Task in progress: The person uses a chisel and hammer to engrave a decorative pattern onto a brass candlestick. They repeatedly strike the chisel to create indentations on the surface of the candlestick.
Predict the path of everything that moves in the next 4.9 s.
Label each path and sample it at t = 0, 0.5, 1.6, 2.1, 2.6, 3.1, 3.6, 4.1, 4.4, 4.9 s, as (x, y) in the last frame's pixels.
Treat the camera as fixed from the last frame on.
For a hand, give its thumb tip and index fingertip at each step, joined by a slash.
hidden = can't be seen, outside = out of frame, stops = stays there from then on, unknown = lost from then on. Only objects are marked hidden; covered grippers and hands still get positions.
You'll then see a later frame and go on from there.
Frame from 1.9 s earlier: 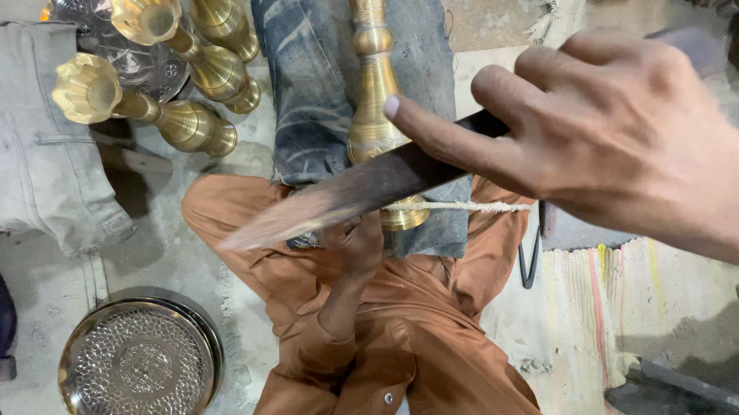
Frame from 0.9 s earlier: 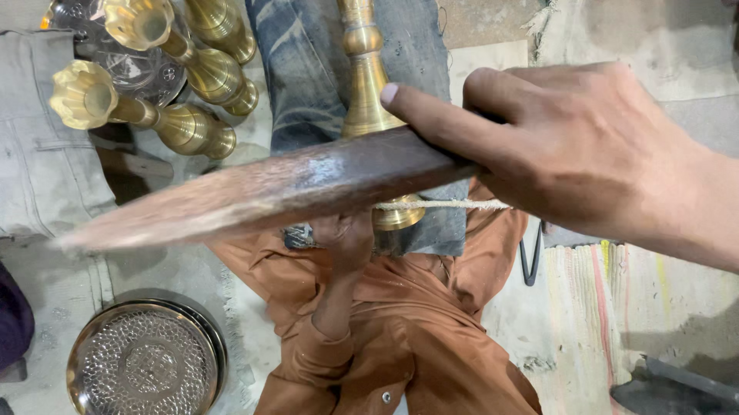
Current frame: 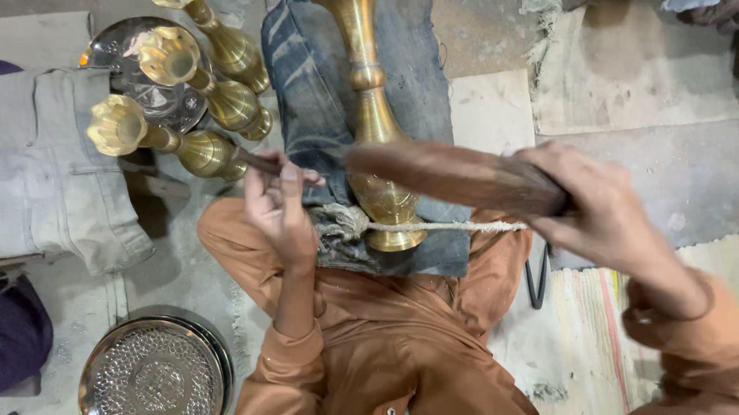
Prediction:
long dark wooden mallet stick: (462, 179) (463, 175) (484, 196) (538, 165) (501, 164) (591, 100) (495, 153) (579, 109) (491, 159) (534, 151)
small dark metal chisel: (268, 166) (331, 94) (324, 99) (396, 136) (409, 151) (413, 154) (420, 154) (422, 155) stops
brass candlestick with fluted rim: (375, 124) (373, 128) (371, 98) stops
left hand: (287, 167)/(278, 152) (369, 109)/(367, 92) (335, 123)/(329, 103) (407, 167)/(408, 135) (413, 175)/(422, 140) (416, 174)/(431, 138) (422, 175)/(438, 138) stops
right hand: (512, 211)/(510, 155) (433, 245)/(436, 213) (475, 242)/(474, 214) (503, 247)/(516, 199) (500, 221)/(531, 170) (531, 182)/(574, 142) (526, 196)/(547, 156) (530, 199)/(569, 151) (530, 201)/(565, 150) (558, 193)/(608, 146)

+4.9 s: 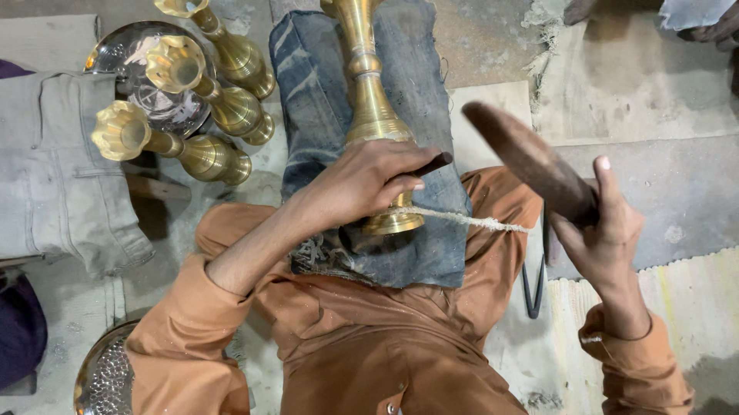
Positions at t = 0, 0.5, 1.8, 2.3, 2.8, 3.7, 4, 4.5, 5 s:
long dark wooden mallet stick: (533, 161) (531, 157) (512, 178) (517, 176) (516, 159) (524, 148) (560, 120) (500, 167) (571, 146)
small dark metal chisel: (425, 167) (426, 173) (430, 179) (418, 132) (431, 150) (429, 156) (427, 158) (426, 164) (422, 173)
left hand: (422, 186)/(439, 152) (426, 190)/(444, 155) (425, 196)/(440, 162) (419, 164)/(428, 112) (430, 173)/(445, 126) (427, 178)/(442, 137) (424, 180)/(440, 140) (425, 184)/(443, 147) (419, 189)/(439, 150)
right hand: (556, 204)/(606, 160) (535, 209)/(573, 174) (544, 217)/(579, 183) (532, 224)/(560, 185) (548, 204)/(576, 165) (537, 201)/(560, 156) (537, 204)/(562, 167) (537, 210)/(562, 162) (544, 206)/(582, 168)

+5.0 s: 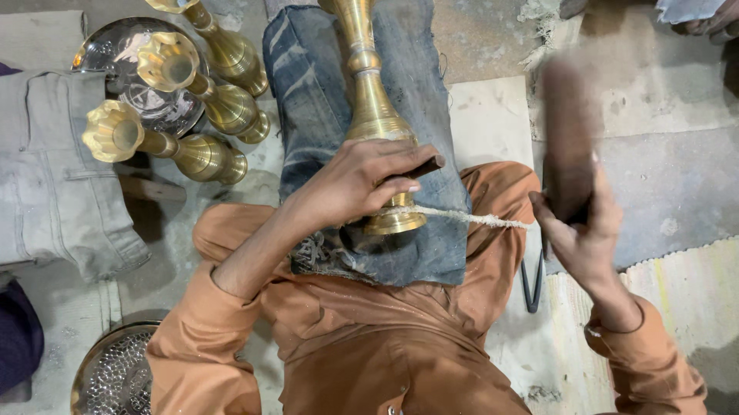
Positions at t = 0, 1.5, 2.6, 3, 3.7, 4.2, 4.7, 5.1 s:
long dark wooden mallet stick: (568, 141) (502, 137) (511, 176) (485, 198) (529, 205) (526, 217) (545, 215) (511, 196)
small dark metal chisel: (420, 169) (413, 158) (426, 173) (429, 165) (434, 182) (430, 188) (433, 192) (430, 184)
left hand: (418, 186)/(437, 146) (416, 176)/(422, 135) (417, 193)/(443, 159) (424, 188)/(455, 151) (417, 197)/(455, 178) (410, 201)/(454, 186) (411, 206)/(459, 198) (416, 200)/(453, 180)
right hand: (542, 201)/(579, 162) (523, 188)/(559, 135) (489, 220)/(533, 184) (467, 240)/(502, 201) (472, 239)/(518, 215) (471, 242)/(504, 225) (476, 236)/(519, 217) (478, 229)/(523, 197)

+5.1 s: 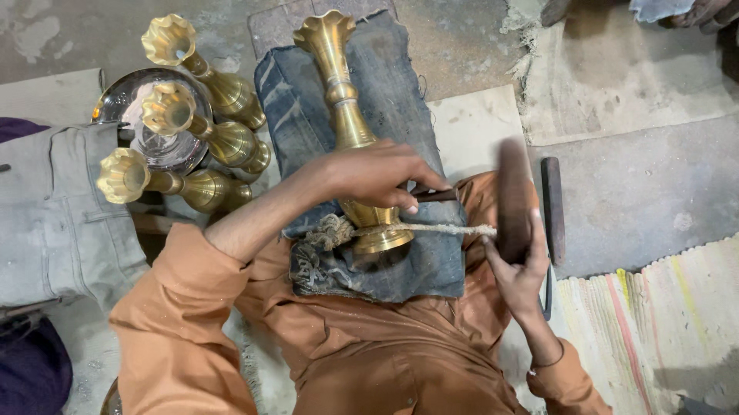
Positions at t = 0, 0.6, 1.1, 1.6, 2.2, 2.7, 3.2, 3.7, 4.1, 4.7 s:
long dark wooden mallet stick: (514, 202) (477, 159) (555, 104) (498, 168) (469, 207) (484, 207) (569, 190) (515, 207) (549, 223) (507, 184)
small dark metal chisel: (430, 197) (406, 179) (400, 182) (402, 188) (409, 200) (415, 194) (417, 199) (418, 207) (418, 219) (379, 179)
left hand: (417, 213)/(452, 191) (405, 195)/(412, 164) (400, 199)/(404, 166) (399, 206)/(407, 172) (396, 213)/(417, 184) (406, 211)/(431, 178) (409, 215)/(433, 185) (406, 223)/(437, 201) (402, 231)/(435, 216) (390, 196)/(387, 150)
right hand: (485, 237)/(526, 202) (511, 194)/(528, 155) (516, 194)/(542, 136) (517, 209)/(552, 162) (495, 229)/(524, 191) (485, 246)/(516, 208) (484, 230)/(531, 202) (477, 236)/(514, 211) (475, 242)/(501, 225) (523, 224)/(544, 187)

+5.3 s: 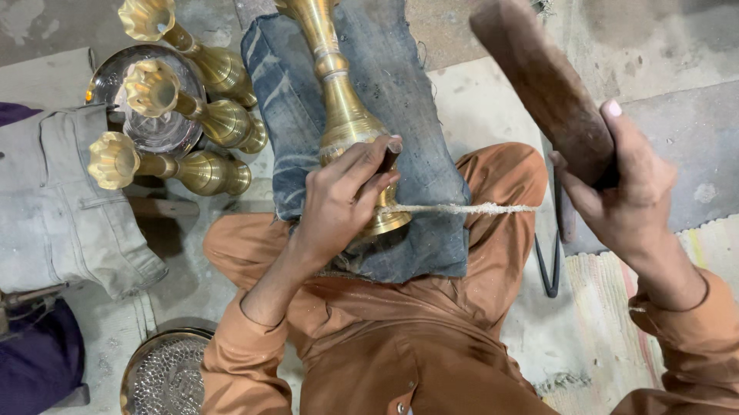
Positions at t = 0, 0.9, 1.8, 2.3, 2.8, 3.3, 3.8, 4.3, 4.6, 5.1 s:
long dark wooden mallet stick: (547, 90) (491, 124) (428, 185) (446, 214) (436, 196) (475, 124) (477, 170) (494, 137) (452, 146) (446, 148)
small dark metal chisel: (388, 158) (390, 165) hidden hidden hidden (381, 172) (423, 172) (288, 116) (309, 116) (317, 131)
brass candlestick with fluted rim: (344, 112) (344, 112) (344, 112) (344, 112) (344, 112) (344, 112) (344, 112) (344, 112) (355, 115) (361, 117)
left hand: (394, 174)/(391, 137) (395, 181)/(393, 151) (371, 199)/(359, 191) (377, 195)/(357, 186) (374, 202)/(361, 195) (388, 184)/(376, 175) (416, 182)/(427, 160) (304, 115)/(293, 101) (314, 109)/(311, 109) (338, 133)/(323, 113)
right hand: (563, 163)/(594, 115) (559, 168)/(584, 108) (542, 165)/(486, 125) (559, 184)/(503, 152) (516, 155)/(460, 126) (536, 165)/(538, 105) (506, 202)/(531, 161) (471, 219)/(467, 189) (452, 225)/(438, 191) (454, 221)/(445, 190)

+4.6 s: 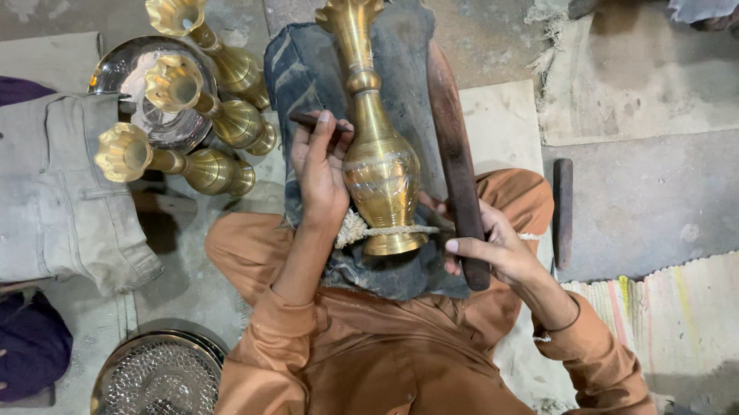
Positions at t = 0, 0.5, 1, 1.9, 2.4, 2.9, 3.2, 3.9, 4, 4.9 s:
long dark wooden mallet stick: (457, 167) (450, 168) (528, 126) (429, 140) (380, 124) (438, 155) (358, 144) (412, 189) (417, 190) (435, 166)
small dark metal chisel: (319, 123) (330, 141) (367, 183) (360, 190) (358, 190) (358, 206) (357, 198) hidden hidden (343, 211)
left hand: (324, 117)/(321, 117) (351, 144)/(337, 123) (389, 192)/(366, 161) (381, 189)/(364, 180) (379, 193)/(363, 186) (380, 196)/(366, 197) (378, 198)/(364, 206) (378, 213)/(366, 206) (374, 213)/(365, 205) (360, 201)/(340, 182)
right hand: (452, 244)/(440, 209) (452, 240)/(446, 208) (501, 223)/(490, 177) (536, 128)/(455, 78) (515, 136)/(444, 81) (532, 142)/(456, 103) (530, 144)/(462, 106) (503, 166)/(456, 116) (512, 154)/(453, 122) (551, 159)/(517, 116)

